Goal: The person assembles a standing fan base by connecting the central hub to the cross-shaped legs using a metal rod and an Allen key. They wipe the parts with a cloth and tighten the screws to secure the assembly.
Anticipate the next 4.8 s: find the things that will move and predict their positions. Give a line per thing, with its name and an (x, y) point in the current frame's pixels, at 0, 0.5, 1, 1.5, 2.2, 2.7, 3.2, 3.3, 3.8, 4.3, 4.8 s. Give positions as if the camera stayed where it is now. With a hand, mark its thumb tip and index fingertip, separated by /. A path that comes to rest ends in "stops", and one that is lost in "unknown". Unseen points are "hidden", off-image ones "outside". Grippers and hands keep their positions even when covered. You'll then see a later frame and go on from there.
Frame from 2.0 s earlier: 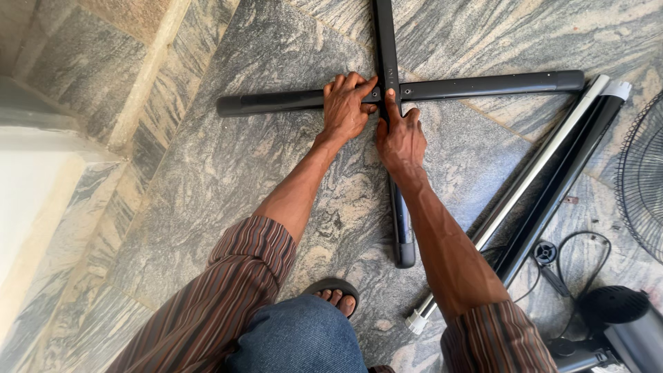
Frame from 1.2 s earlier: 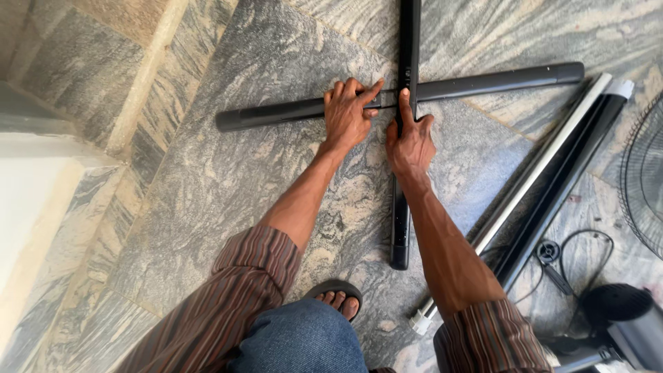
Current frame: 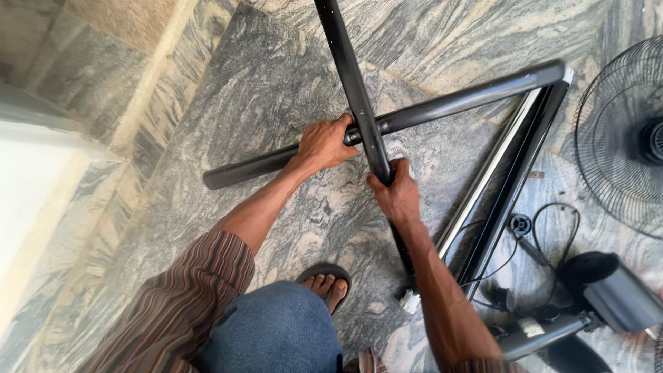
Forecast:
black cross-shaped fan base: (368, 128) (382, 85) (431, 103) (597, 164) (623, 202) (512, 183) (402, 169) (392, 160) (374, 162) (371, 172) (374, 194)
left hand: (348, 151)/(347, 123) (346, 122)/(359, 74) (473, 139)/(397, 131) outside/(557, 185) outside/(552, 215) (485, 266)/(515, 198) (372, 195)/(376, 164) (369, 185)/(371, 151) (358, 181)/(355, 154) (343, 148)/(345, 146) (348, 139)/(349, 142)
right hand: (368, 178)/(388, 168) (380, 143)/(386, 144) (442, 190)/(423, 195) (617, 271)/(552, 263) (649, 314)/(577, 291) (471, 253)/(489, 242) (383, 244)/(411, 227) (373, 249)/(402, 230) (367, 269)/(400, 246) (375, 279)/(393, 256) (402, 277)/(409, 275)

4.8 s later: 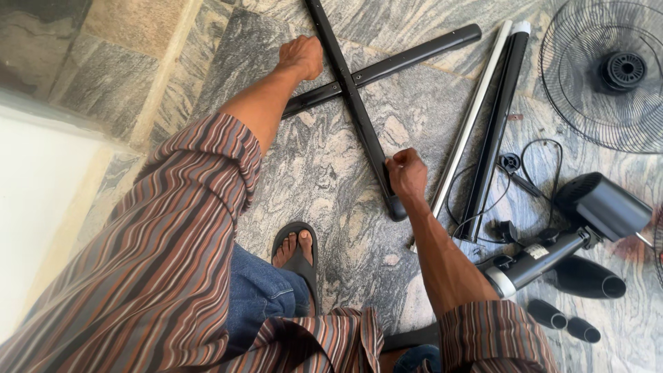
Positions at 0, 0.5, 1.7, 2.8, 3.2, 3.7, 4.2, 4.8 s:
off-white cloth: hidden hidden hidden hidden (402, 127) (305, 113) (240, 141) (326, 122)
left hand: (311, 61)/(313, 64) (317, 63)/(319, 68) (344, 109)/(341, 101) (387, 126)/(391, 117) (399, 113)/(403, 101) (317, 122)/(307, 96) (252, 154)/(241, 128) (323, 128)/(316, 108)
right hand: (391, 161)/(397, 160) (409, 142)/(398, 152) outside outside (450, 189)/(456, 152) (400, 211)/(396, 188) (400, 214)/(396, 191) (400, 202)/(392, 181)

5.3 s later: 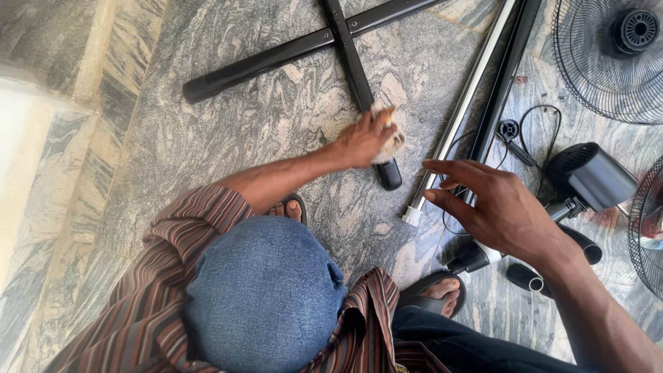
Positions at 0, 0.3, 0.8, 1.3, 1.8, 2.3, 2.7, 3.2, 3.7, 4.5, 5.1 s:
off-white cloth: (381, 137) (394, 166) (397, 165) (356, 15) (469, 111) outside outside outside hidden hidden hidden
left hand: (365, 144)/(392, 125) (387, 164)/(408, 160) (392, 168)/(404, 159) (347, 40)/outside (447, 135)/(460, 89) (514, 323)/(570, 314) (568, 268)/(611, 267) (515, 328)/(549, 329) (519, 339)/(547, 337) (405, 189)/(420, 176) (405, 184)/(418, 174)
right hand: (427, 199)/(420, 166) (427, 206)/(422, 171) (428, 208)/(421, 177) (421, 210)/(416, 181) (466, 190)/(493, 150) outside outside outside outside (527, 253)/(522, 251) (495, 226)/(498, 233)

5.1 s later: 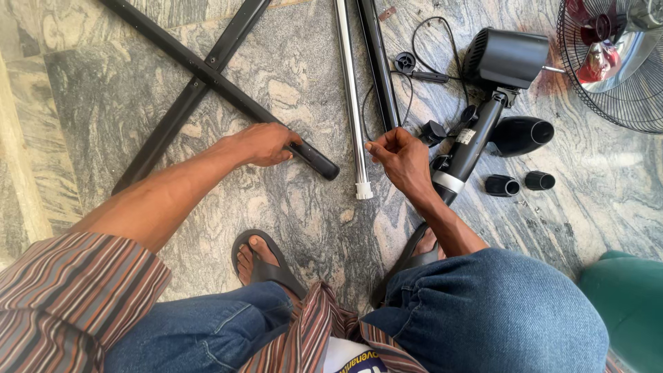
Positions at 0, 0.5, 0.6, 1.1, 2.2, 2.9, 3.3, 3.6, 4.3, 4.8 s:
black pole with flange: (376, 57) (376, 57) (376, 57) (376, 57) (363, 60) (342, 10) outside outside outside outside
off-white cloth: hidden hidden hidden hidden hidden hidden (630, 98) (347, 19) outside outside
left hand: (289, 159)/(298, 144) (306, 148)/(316, 136) (312, 143)/(323, 132) (325, 143)/(333, 132) (383, 130)/(352, 112) (373, 85)/(347, 57) (399, 92)/(391, 68) (378, 101)/(373, 65) (376, 174)/(401, 126) (267, 62)/(316, 51)
right hand: (370, 145)/(379, 149) (380, 165)/(382, 163) (384, 173)/(394, 169) (381, 161)/(419, 138) unknown

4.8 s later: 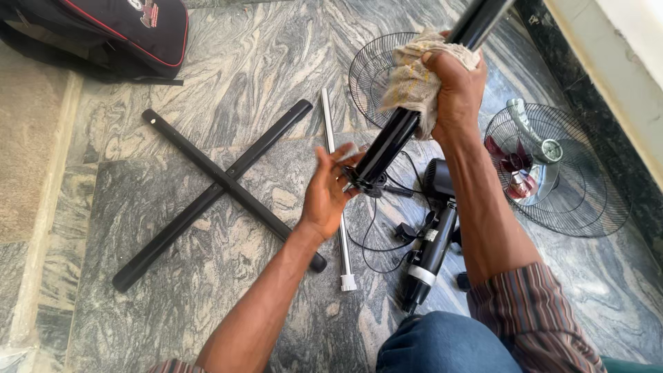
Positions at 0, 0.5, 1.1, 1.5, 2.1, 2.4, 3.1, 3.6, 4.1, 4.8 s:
black pole with flange: (440, 67) (419, 63) (313, 110) (320, 120) (325, 143) (325, 143) (335, 131) (331, 137) (310, 139) (254, 135)
chrome tube with white collar: (336, 186) (336, 186) (336, 186) (336, 186) (336, 186) (336, 186) (336, 186) (336, 186) (336, 186) (333, 161)
off-white cloth: (425, 78) (379, 167) (385, 213) outside outside outside (601, 305) stops
black-handled screwdriver: (397, 191) (397, 191) (397, 191) (397, 191) (397, 191) (397, 191) (397, 191) (405, 164) (400, 165) (341, 234)
left hand: (323, 151)/(355, 146) (351, 126)/(310, 116) (347, 142)/(334, 119) (350, 151)/(335, 125) (349, 145)/(337, 122) (349, 146)/(334, 122) (361, 136)/(347, 123) (355, 137)/(341, 131) (331, 135)/(319, 129) (273, 126)/(260, 122)
right hand: (428, 65)/(434, 48) (365, 175)/(381, 148) (406, 200)/(419, 197) outside outside outside (611, 266)/(633, 257) (398, 170)/(392, 157) (397, 169)/(401, 163) (332, 238)/(346, 227)

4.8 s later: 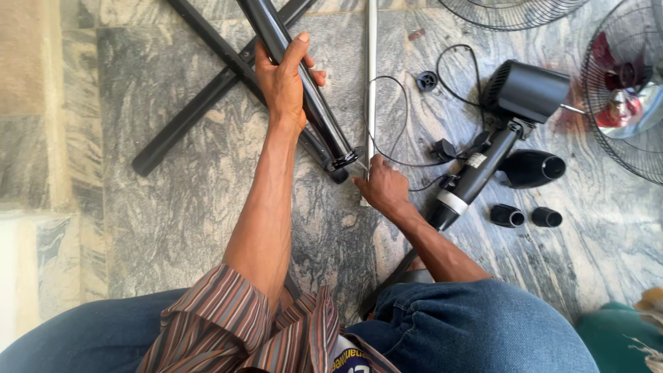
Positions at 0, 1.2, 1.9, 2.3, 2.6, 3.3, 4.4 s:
black pole with flange: (282, 47) outside outside outside outside outside outside
chrome tube with white collar: (371, 88) (463, 80) outside outside outside outside outside
black-handled screwdriver: (369, 172) hidden outside outside outside outside (347, 55)
left hand: (303, 35)/(289, 30) outside outside outside outside outside outside
right hand: (358, 175)/(375, 165) (605, 119)/(614, 97) outside outside outside outside (287, 30)/(287, 37)

